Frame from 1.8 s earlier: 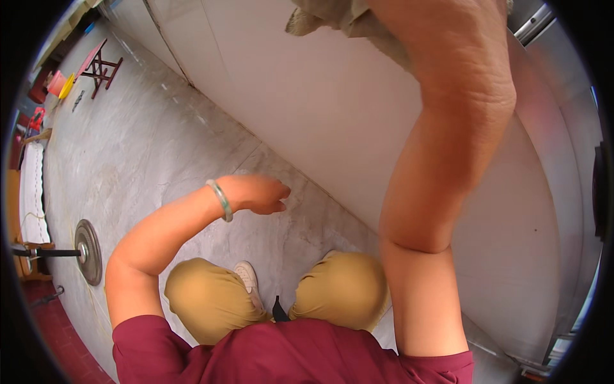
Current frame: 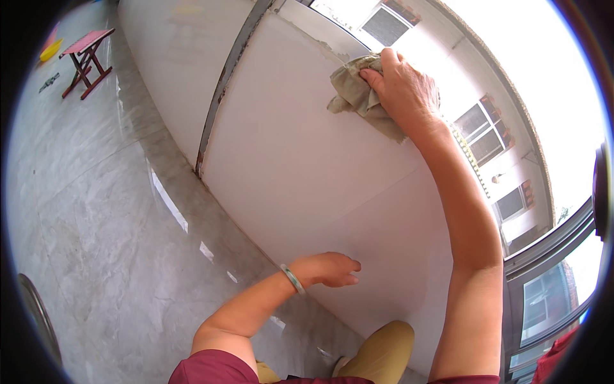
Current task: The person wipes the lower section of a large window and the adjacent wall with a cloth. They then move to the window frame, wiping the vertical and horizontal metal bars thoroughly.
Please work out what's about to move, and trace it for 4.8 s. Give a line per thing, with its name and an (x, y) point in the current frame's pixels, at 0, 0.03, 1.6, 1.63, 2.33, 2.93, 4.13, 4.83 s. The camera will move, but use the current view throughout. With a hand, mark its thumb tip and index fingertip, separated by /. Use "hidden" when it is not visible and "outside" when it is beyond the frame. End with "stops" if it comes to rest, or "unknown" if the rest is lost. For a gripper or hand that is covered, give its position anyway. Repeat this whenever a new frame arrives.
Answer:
olive-green cleaning cloth: (366, 94) (360, 87) (401, 120) (407, 128) (485, 262) (484, 267) (306, 38) (297, 31)
left hand: (356, 280)/(355, 270) (354, 279)/(354, 268) (367, 295)/(366, 283) (368, 298)/(367, 285) (372, 313)/(366, 300) (348, 304)/(342, 295) (339, 267)/(338, 259) (339, 265)/(337, 259)
right hand: (363, 72)/(389, 68) (356, 64)/(381, 60) (406, 115)/(412, 106) (413, 124)/(419, 115) (488, 260)/(497, 259) (486, 262)/(499, 258) (307, 15)/(324, 15) (299, 21)/(307, 10)

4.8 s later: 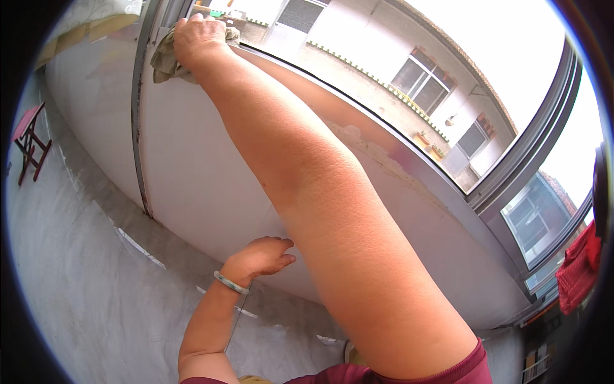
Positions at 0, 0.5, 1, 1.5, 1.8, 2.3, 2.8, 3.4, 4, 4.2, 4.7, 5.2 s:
olive-green cleaning cloth: (177, 53) (231, 74) (311, 111) (422, 180) (448, 208) (460, 215) (450, 214) (380, 167) (255, 87) (218, 67) (226, 58) (240, 66)
left hand: (290, 254)/(287, 249) (311, 269)/(306, 255) (324, 272)/(318, 261) (328, 281)/(322, 268) (324, 282)/(317, 271) (322, 279)/(318, 270) (335, 286)/(332, 274) (338, 280)/(331, 267) (311, 264)/(305, 252) (313, 267)/(304, 260) (337, 270)/(324, 264) (258, 286)/(249, 276)
right hand: (175, 43)/(181, 29) (239, 70)/(244, 54) (320, 114)/(327, 97) (421, 177)/(433, 177) (453, 206)/(459, 194) (472, 217)/(467, 198) (452, 217)/(463, 195) (378, 155)/(393, 137) (243, 70)/(263, 56) (215, 50)/(235, 44) (224, 49)/(238, 35) (239, 55)/(254, 43)

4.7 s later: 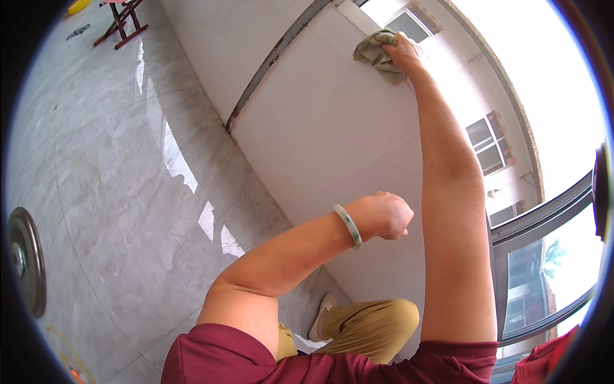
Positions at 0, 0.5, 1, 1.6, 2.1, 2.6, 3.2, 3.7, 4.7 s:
olive-green cleaning cloth: (380, 53) (388, 64) (414, 100) (346, 20) (338, 19) (359, 31) (394, 176) (378, 104) (270, 107)
left hand: (400, 231)/(390, 226) (342, 216)/(334, 207) (258, 192)/(251, 185) (265, 187)/(261, 179) (265, 177)/(259, 171) (272, 167)/(265, 160) (275, 170)/(269, 165) (273, 168)/(264, 166) (219, 145)/(212, 140)
right hand: (384, 46)/(394, 42) (393, 57)/(404, 55) (418, 89)/(430, 90) (346, 8)/(361, 9) (349, 5)/(352, 3) (372, 34)/(362, 23) (404, 188)/(398, 173) (380, 109)/(376, 85) (271, 116)/(270, 96)

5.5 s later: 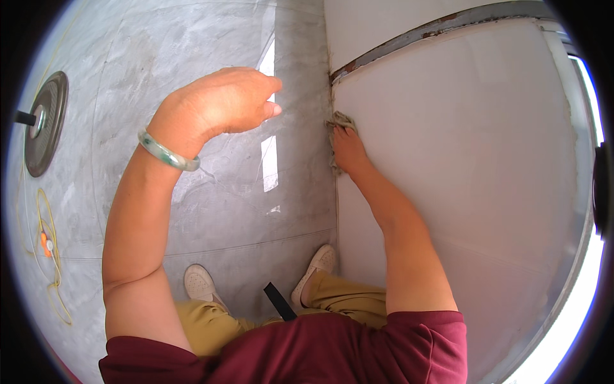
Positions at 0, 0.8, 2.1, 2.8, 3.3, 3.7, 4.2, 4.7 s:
olive-green cleaning cloth: (341, 136) (405, 182) (422, 148) (343, 144) (434, 126) (534, 179) (547, 191) (518, 58)
left hand: (272, 108)/(265, 92) (363, 144)/(353, 127) (320, 104)/(306, 94) (306, 126)/(292, 118) (344, 147)/(327, 132) (356, 147)/(336, 129) (359, 147)/(340, 133) (335, 127)/(320, 114)
right hand: (338, 148)/(337, 134) (408, 200)/(406, 179) (419, 160)/(423, 133) (345, 158)/(342, 138) (434, 145)/(436, 116) (531, 196)/(546, 168) (543, 202)/(562, 177) (518, 65)/(525, 42)

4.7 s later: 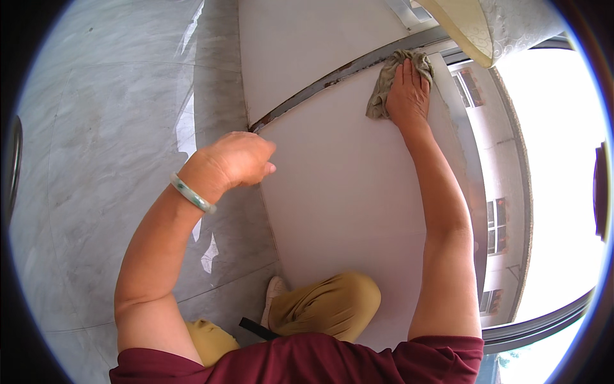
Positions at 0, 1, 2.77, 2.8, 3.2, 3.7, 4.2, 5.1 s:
olive-green cleaning cloth: (397, 81) (270, 146) (390, 201) (386, 193) (415, 258) (436, 324) (433, 318) (421, 363)
left hand: (266, 169)/(254, 162) (230, 150)/(222, 144) (376, 233)/(375, 220) (388, 238)/(388, 226) (441, 273)/(451, 268) (461, 313)/(471, 303) (453, 331)/(468, 321) (437, 383)/(446, 379)
right hand: (397, 86)/(403, 66) (272, 161)/(267, 143) (385, 232)/(387, 213) (375, 228)/(375, 212) (388, 267)/(390, 257) (419, 324)/(427, 313) (422, 316)/(435, 309) (406, 369)/(411, 366)

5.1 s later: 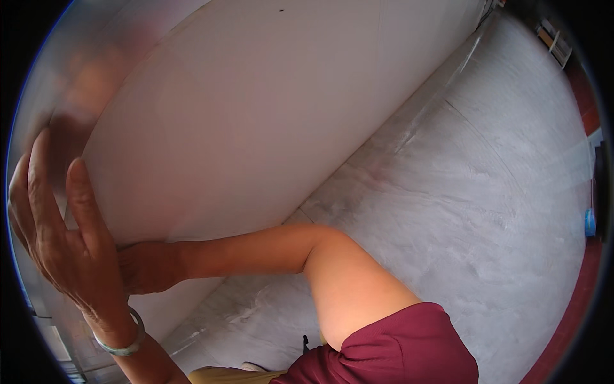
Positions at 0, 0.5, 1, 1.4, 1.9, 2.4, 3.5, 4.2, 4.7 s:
olive-green cleaning cloth: (98, 286) (121, 247) (359, 61) (355, 161) (396, 69) (328, 82) (419, 87) (382, 136) (424, 99)
left hand: (65, 177)/(47, 148) (204, 243)/(103, 195) (302, 247)/(318, 215) (315, 263)/(325, 231) (319, 253)/(322, 225) (323, 236)/(332, 225) (291, 190)/(304, 174) (342, 201)/(363, 185) (377, 220)/(396, 207)
right hand: (125, 304)/(116, 302) (155, 264)/(131, 255) (342, 70)/(359, 45) (359, 156)/(350, 157) (393, 69)/(402, 61) (277, 140)/(291, 93) (414, 87)/(418, 83) (381, 130)/(378, 139) (408, 120)/(413, 107)

